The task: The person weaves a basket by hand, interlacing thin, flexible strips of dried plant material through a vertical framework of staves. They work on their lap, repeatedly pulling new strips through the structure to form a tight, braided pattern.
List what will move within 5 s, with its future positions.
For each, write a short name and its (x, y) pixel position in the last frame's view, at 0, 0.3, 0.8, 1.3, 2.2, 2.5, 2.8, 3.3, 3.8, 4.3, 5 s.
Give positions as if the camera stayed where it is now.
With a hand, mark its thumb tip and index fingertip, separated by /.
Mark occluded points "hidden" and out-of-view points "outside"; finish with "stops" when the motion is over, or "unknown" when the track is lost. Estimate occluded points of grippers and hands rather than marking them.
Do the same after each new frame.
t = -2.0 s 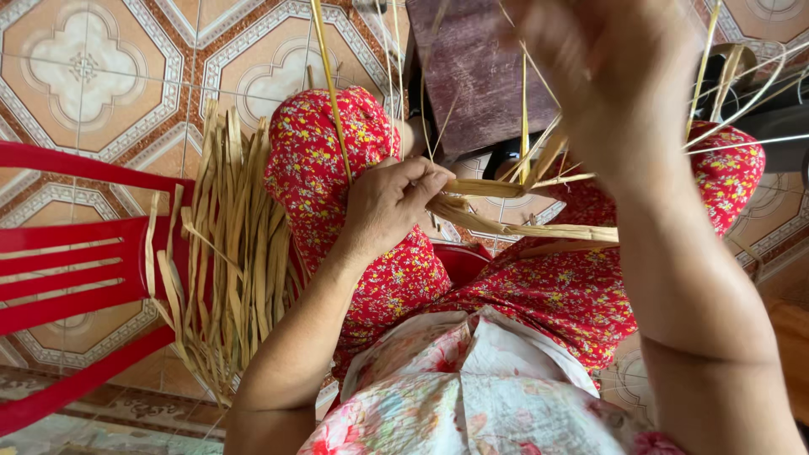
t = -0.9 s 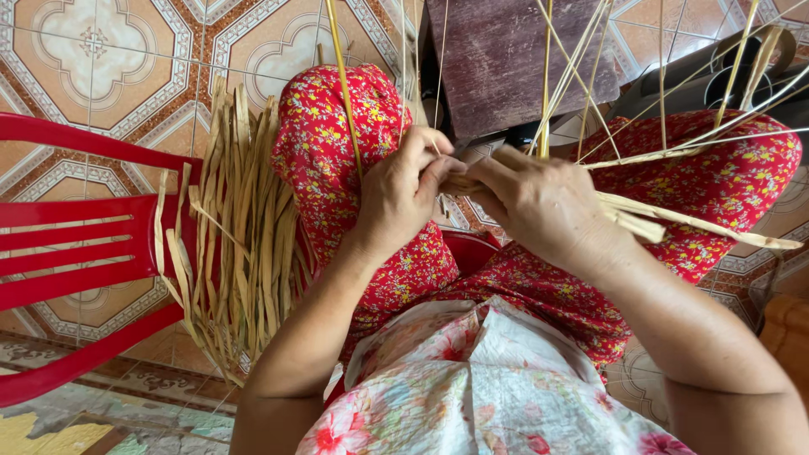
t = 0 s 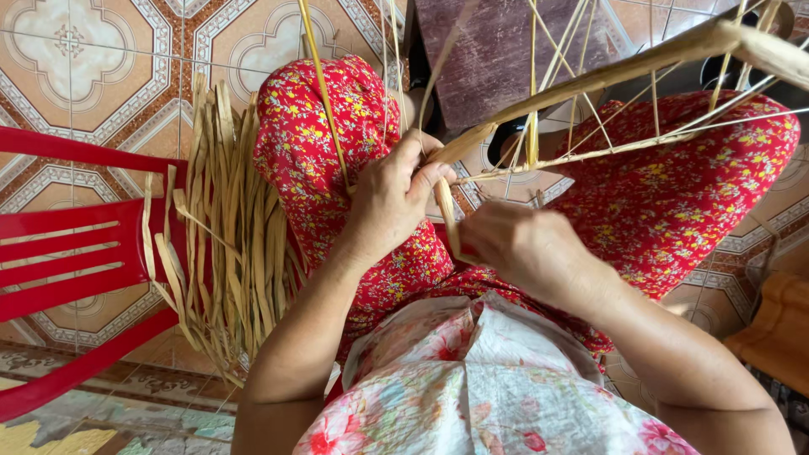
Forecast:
long dried weaving strip: (619, 72) (613, 62) (585, 40) (617, 51) (547, 122) (600, 65) (602, 130) (660, 106) (656, 179) (652, 174) (691, 252)
shorter dried weaving strip: (453, 234) (527, 295) (532, 279) (518, 267) (517, 274) (521, 277) (517, 270) (521, 274) (520, 272) (651, 216) (580, 85)
left hand: (446, 160)/(440, 152) (447, 164)/(439, 153) (442, 162)/(441, 154) (451, 165)/(446, 165) (457, 149)/(462, 156) (452, 153)/(462, 158) (455, 146)/(467, 150) (454, 144)/(467, 154) (453, 156)/(421, 154) (463, 152)/(448, 148) (469, 168)/(466, 157)
right hand: (469, 239)/(471, 221) (483, 186)/(485, 176) (466, 165)/(477, 153) (495, 137)/(490, 134) (543, 127)/(563, 95) (533, 121)/(535, 109) (671, 136)/(697, 95) (505, 185)/(514, 153) (502, 191)/(493, 174) (525, 199)/(525, 190) (521, 164)/(527, 161)

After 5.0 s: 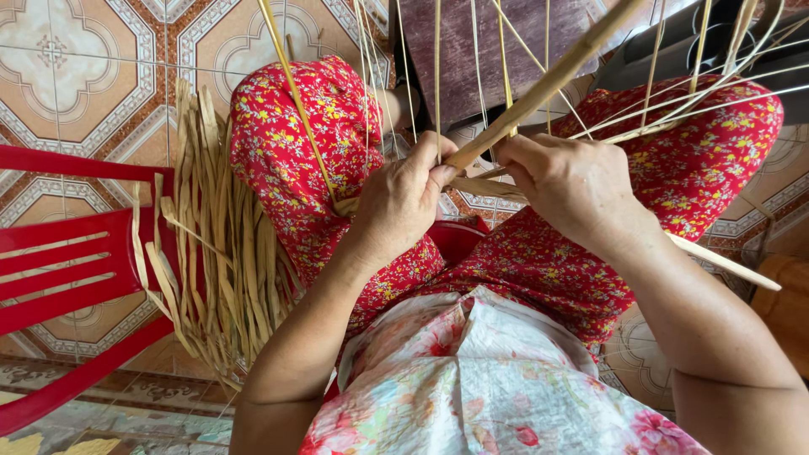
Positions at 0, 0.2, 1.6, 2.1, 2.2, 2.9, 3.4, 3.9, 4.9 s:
long dried weaving strip: (676, 241) (646, 222) (664, 229) (704, 175) (688, 93) (581, 70) (690, 191) (658, 152) (666, 171)
shorter dried weaving strip: (556, 76) (475, 66) (652, 162) (674, 134) (665, 138) (644, 207) (578, 202) (629, 216) (438, 28)
left hand: (450, 166)/(446, 155) (444, 161)/(442, 159) (462, 161)/(437, 149) (470, 161)/(466, 147) (485, 169)/(478, 160) (474, 153)/(471, 161) (488, 155)/(494, 154) (479, 151)/(471, 141) (475, 131)/(469, 140)
right hand: (503, 159)/(509, 155) (471, 156)/(474, 150) (518, 170)/(549, 163) (533, 179)/(531, 166) (522, 159)/(516, 147) (496, 130)/(496, 136) (531, 168)/(560, 158) (521, 189)/(551, 180) (511, 109)/(493, 100)

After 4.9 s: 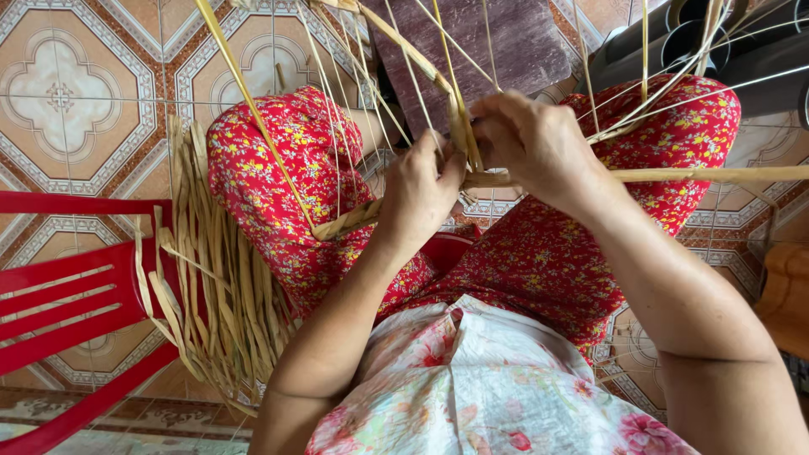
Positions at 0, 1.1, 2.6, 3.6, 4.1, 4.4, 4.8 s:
long dried weaving strip: (645, 174) (669, 142) (567, 68) (590, 119) (680, 174) (637, 147) (629, 142)
shorter dried weaving strip: (411, 53) (613, 227) (628, 173) (573, 189) (565, 201) (582, 202) (560, 198)
left hand: (456, 147)/(452, 156) (473, 187)/(475, 163) (479, 150)/(482, 150) (494, 155)/(500, 143) (482, 158)/(489, 155) (473, 176)/(477, 164) (473, 164)/(477, 158)
right hand: (487, 124)/(469, 117) (549, 183)/(559, 177) (492, 178)/(478, 147) (490, 9)/(505, 8) (542, 171)/(562, 160) (651, 68)/(659, 50) (646, 21)/(636, 5)

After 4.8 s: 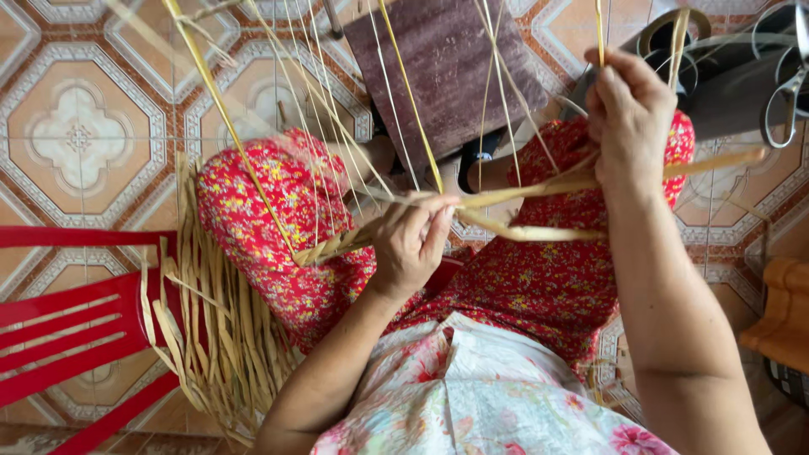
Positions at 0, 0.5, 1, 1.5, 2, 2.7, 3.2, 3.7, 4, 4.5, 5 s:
basket frame with staves and braided edge: (440, 202) (437, 185) (439, 185) (433, 186) (437, 190) (437, 192) (439, 193) (437, 193) (435, 193) (438, 190) (444, 200)
long dried weaving strip: (588, 183) (589, 181) (594, 178) (613, 174) (633, 233) (554, 239) (555, 239) (526, 231) (642, 230) (580, 103) (633, 180)
shorter dried weaving strip: (531, 234) (520, 221) (525, 222) (541, 225) (530, 104) (566, 175) (567, 195) (527, 194) (509, 199) (541, 225) (544, 245)
left hand: (450, 204)/(453, 199) (444, 177)/(446, 176) (459, 172)/(457, 169) (457, 169)/(454, 167) (466, 174)/(459, 175) (477, 182)/(487, 177) (498, 199)/(487, 177) (473, 165)/(475, 159) (478, 181)/(485, 173) (481, 176)/(475, 172) (493, 176)/(496, 178)
right hand: (600, 74)/(590, 60) (612, 64)/(603, 51) (614, 61)/(605, 50) (514, 225)/(518, 208) (495, 177)/(490, 160) (513, 195)/(534, 167) (524, 189)/(561, 188) (528, 222)/(540, 214) (522, 211)/(526, 200) (529, 174)/(540, 172) (500, 148)/(483, 146)

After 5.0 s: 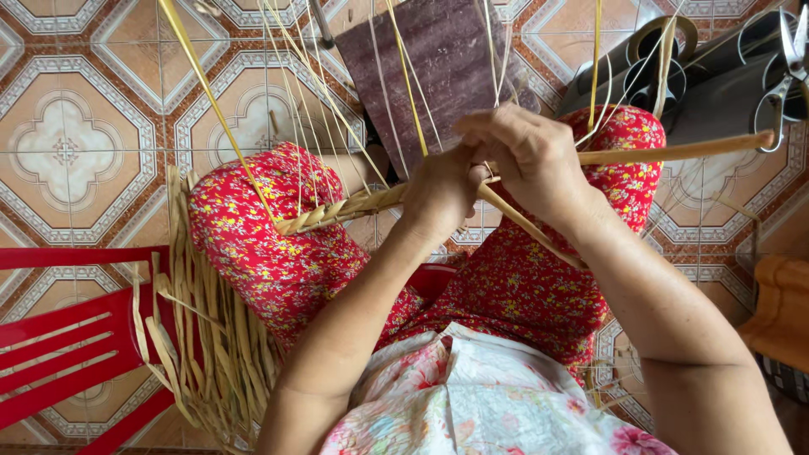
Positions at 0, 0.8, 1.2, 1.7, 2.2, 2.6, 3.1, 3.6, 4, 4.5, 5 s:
basket frame with staves and braided edge: (427, 185) (423, 172) (423, 172) (421, 171) stops
long dried weaving strip: (619, 157) (603, 173) (602, 183) (596, 210) (596, 158) (606, 162) (599, 219) (570, 224) (553, 209) (632, 153) (588, 71)
shorter dried weaving strip: (531, 227) (527, 232) (533, 233) (494, 199) (531, 226) (516, 159) (497, 76) (536, 150) (543, 155) (535, 167) (549, 207)
left hand: (478, 159)/(481, 160) (471, 154)/(474, 160) (494, 174)/(477, 150) (487, 151)/(490, 148) (483, 144)/(490, 139) (493, 158)/(496, 151) (477, 145)/(477, 145) (501, 157)/(510, 147) (489, 152)/(467, 142) (520, 157)/(516, 150) (499, 150)/(500, 139)
right hand: (481, 128)/(464, 127) (524, 166)/(541, 162) (531, 176)/(541, 162) (495, 164)/(507, 168) (552, 173)/(566, 165) (542, 158)/(548, 152) (509, 139)/(510, 136) (535, 160)/(561, 140) (543, 169)/(567, 152) (552, 165)/(555, 150) (542, 121)/(540, 116)

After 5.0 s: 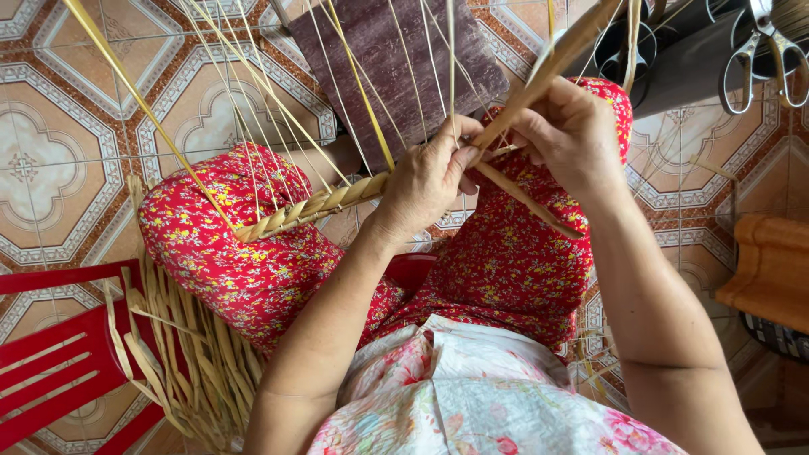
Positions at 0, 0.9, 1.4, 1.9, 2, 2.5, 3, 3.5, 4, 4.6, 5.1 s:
basket frame with staves and braided edge: (394, 179) (397, 179) (397, 178) (396, 179) (394, 182) (394, 180) (397, 178) (416, 183) (408, 182) (374, 199) (388, 181)
long dried weaving strip: (556, 63) (597, 147) (596, 152) (588, 151) (588, 154) (594, 155) (599, 167) (564, 168) (541, 168) (610, 205) (592, 170)
shorter dried weaving strip: (528, 202) (534, 196) (521, 180) (532, 113) (529, 110) (537, 120) (545, 129) (552, 138) (530, 144) (540, 138) (554, 131)
additional dried plant strip: hidden hidden hidden hidden hidden hidden hidden hidden (156, 247) (96, 161) (657, 151)
left hand: (475, 148)/(474, 137) (495, 137)/(499, 139) (501, 155)/(480, 138) (510, 142)/(501, 141) (498, 141)/(493, 137) (493, 125)/(502, 129) (521, 129)/(519, 110) (86, 235)/(77, 223) (164, 248)/(158, 256) (96, 207)/(109, 202) (456, 198)/(456, 173)
right hand: (515, 116)/(513, 111) (530, 150)/(556, 137) (525, 183)/(544, 165) (542, 125)/(539, 103) (536, 128)/(528, 98) (520, 131)/(522, 122) (526, 132)/(550, 121) (577, 127)/(575, 128) (548, 144)/(550, 138) (490, 151)/(487, 122) (692, 185)/(685, 167)

